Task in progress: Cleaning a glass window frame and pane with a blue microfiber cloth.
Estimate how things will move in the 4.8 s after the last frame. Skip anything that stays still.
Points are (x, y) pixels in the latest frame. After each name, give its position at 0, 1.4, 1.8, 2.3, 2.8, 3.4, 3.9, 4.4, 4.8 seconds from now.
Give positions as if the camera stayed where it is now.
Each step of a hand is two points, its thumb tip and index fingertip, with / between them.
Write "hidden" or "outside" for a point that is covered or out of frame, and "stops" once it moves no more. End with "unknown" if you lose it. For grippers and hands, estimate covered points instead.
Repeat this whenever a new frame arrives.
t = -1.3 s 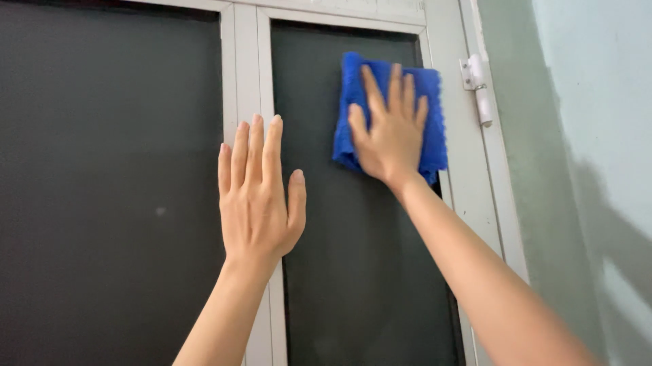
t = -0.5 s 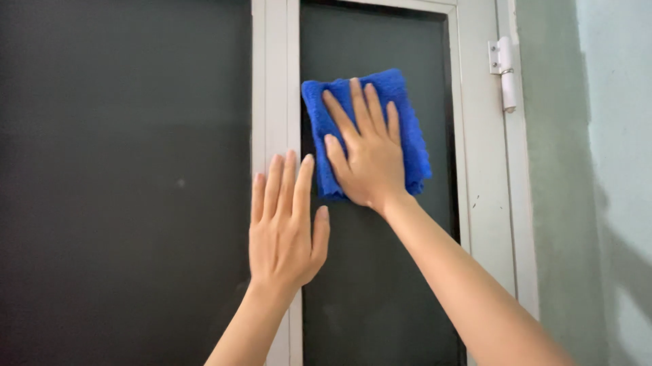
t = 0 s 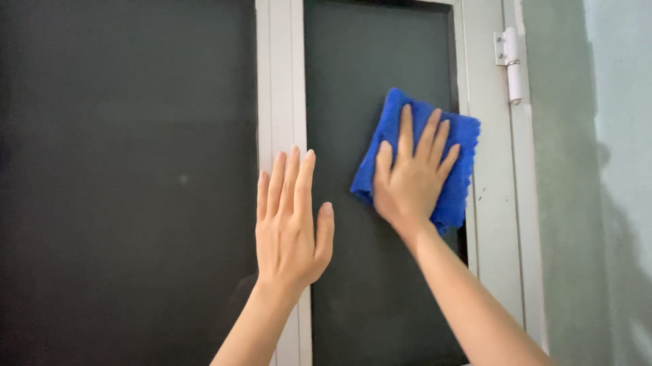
blue microfiber cloth: (419, 158) (357, 220) (390, 215) (400, 249) (387, 254) (402, 284) (400, 282) (427, 293) (367, 303)
left hand: (327, 203)/(311, 154) (325, 265)/(312, 219) (323, 276)/(308, 230) (329, 284)/(308, 234) (323, 313)/(303, 266) (330, 326)/(307, 275) (329, 332)/(311, 285) (334, 351)/(315, 295) (336, 347)/(313, 292)
right hand: (384, 145)/(406, 109) (309, 218)/(325, 174) (352, 220)/(355, 176) (361, 242)/(377, 203) (350, 265)/(349, 221) (359, 285)/(371, 242) (366, 297)/(363, 253) (386, 291)/(401, 251) (327, 318)/(329, 270)

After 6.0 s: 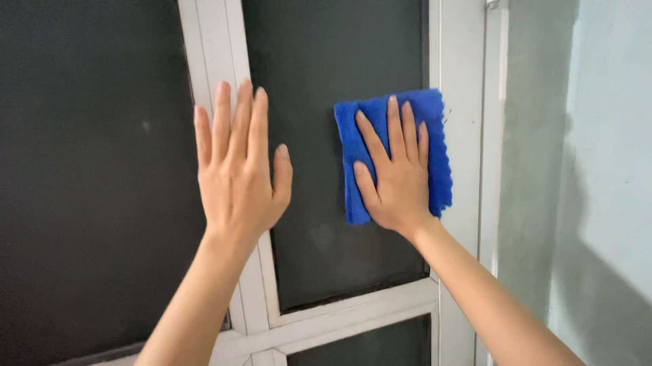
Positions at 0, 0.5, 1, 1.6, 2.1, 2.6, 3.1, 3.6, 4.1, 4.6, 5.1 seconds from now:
blue microfiber cloth: (393, 157) (400, 90) (410, 2) outside (368, 4) (367, 44) (366, 88) (378, 163) (388, 208) (348, 200) (333, 153)
left hand: (282, 143)/(263, 90) (278, 123)/(259, 73) (286, 129)/(270, 76) (292, 125)/(271, 73) (285, 126)/(267, 76) (278, 145)/(260, 96) (284, 190)/(265, 142) (278, 199)/(261, 152) (289, 207)/(270, 161) (292, 189)/(275, 147) (287, 130)/(274, 89)
right hand: (356, 162)/(360, 115) (360, 86)/(369, 34) outside outside outside (323, 39)/outside (325, 89)/(333, 41) (335, 168)/(342, 123) (342, 215)/(352, 167) (304, 209)/(308, 162) (294, 160)/(294, 119)

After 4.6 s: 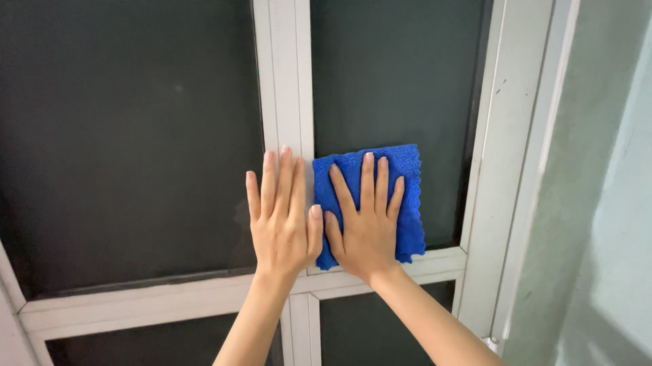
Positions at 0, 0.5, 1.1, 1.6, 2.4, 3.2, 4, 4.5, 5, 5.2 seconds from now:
blue microfiber cloth: (369, 207) (358, 157) (355, 94) (359, 28) outside (404, 137) (418, 222) (359, 252) (380, 262) (341, 273)
left hand: (317, 203)/(302, 159) (315, 142)/(303, 97) (314, 117)/(298, 74) (319, 108)/(302, 64) (315, 111)/(296, 70) (310, 139)/(292, 99) (310, 224)/(293, 189) (308, 259)/(294, 231) (304, 261)/(297, 234) (300, 262)/(297, 235)
right hand: (326, 212)/(333, 168) (318, 161)/(321, 120) (317, 95)/(318, 52) (320, 23)/outside outside (376, 135)/(383, 101) (399, 226)/(391, 206) (335, 263)/(332, 236) (357, 274)/(354, 246) (317, 288)/(310, 261)

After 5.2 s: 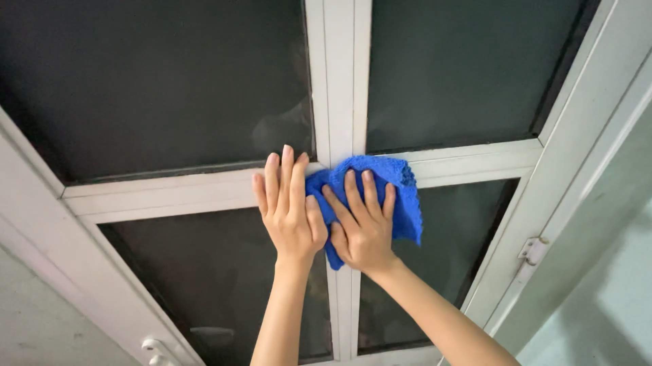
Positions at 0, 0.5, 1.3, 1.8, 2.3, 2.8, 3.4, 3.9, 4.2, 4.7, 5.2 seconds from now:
blue microfiber cloth: (364, 206) (400, 201) (362, 207) (441, 192) (468, 189) (364, 204) (375, 201) (452, 196) (391, 208) (419, 207) (519, 188)
left hand: (308, 193)/(305, 156) (304, 196)/(299, 155) (301, 199)/(296, 158) (298, 201)/(296, 160) (312, 194)/(297, 158) (310, 193)/(296, 155) (305, 194)/(292, 155) (301, 191)/(290, 156) (299, 189)/(295, 156) (297, 190)/(296, 162) (297, 190)/(296, 163)
right hand: (332, 223)/(324, 189) (366, 212)/(362, 174) (330, 225)/(315, 190) (410, 197)/(417, 161) (439, 200)/(438, 161) (337, 223)/(325, 191) (347, 210)/(340, 179) (418, 200)/(426, 164) (361, 223)/(351, 192) (381, 216)/(389, 178) (487, 183)/(518, 146)

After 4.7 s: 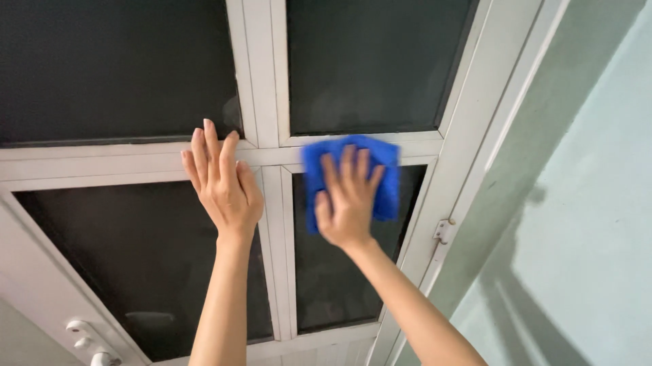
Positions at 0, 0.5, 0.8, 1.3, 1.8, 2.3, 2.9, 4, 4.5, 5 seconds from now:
blue microfiber cloth: (351, 183) (433, 168) (316, 180) (390, 169) (468, 171) (311, 186) (435, 172) (445, 162) (315, 193) (317, 211)
left hand: (237, 162)/(236, 135) (237, 162)/(236, 136) (245, 163)/(245, 134) (247, 165)/(245, 135) (253, 165)/(250, 136) (266, 166)/(264, 133) (270, 163)/(262, 131) (264, 160)/(258, 132) (265, 172)/(260, 134) (258, 170)/(258, 130)
right hand: (318, 192)/(325, 156) (409, 163)/(432, 131) (288, 193)/(280, 158) (361, 179)/(358, 144) (442, 167)/(464, 135) (274, 204)/(263, 176) (408, 175)/(411, 143) (411, 167)/(422, 133) (283, 211)/(275, 181) (291, 222)/(279, 204)

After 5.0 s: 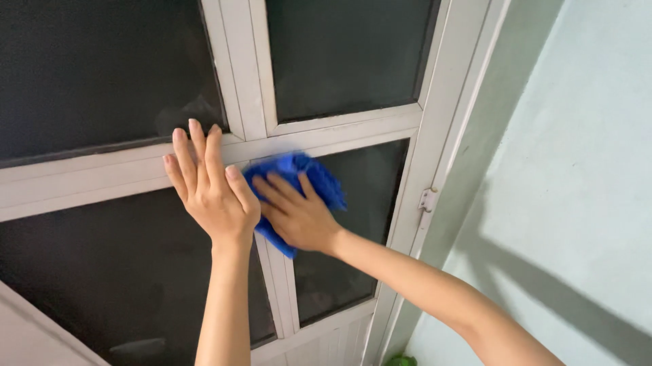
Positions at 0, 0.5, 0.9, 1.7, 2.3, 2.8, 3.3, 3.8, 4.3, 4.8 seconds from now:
blue microfiber cloth: (292, 199) (364, 141) (426, 127) (417, 69) (428, 33) (429, 26) (422, 52) (417, 87) (425, 62) (439, 52)
left hand: (226, 168)/(215, 127) (226, 162)/(210, 123) (227, 158)/(190, 125) (218, 79)/(169, 21) (220, 76)/(169, 27) (221, 82)/(175, 31) (219, 80)/(168, 29) (212, 76)/(162, 22) (231, 82)/(177, 31) (235, 92)/(189, 42)
right hand: (269, 217)/(252, 202) (344, 148)/(336, 122) (407, 127)/(414, 95) (379, 70)/(393, 23) (388, 35)/outside (392, 26)/outside (387, 54)/(402, 3) (385, 91)/(397, 48) (391, 66)/(406, 16) (405, 49)/outside

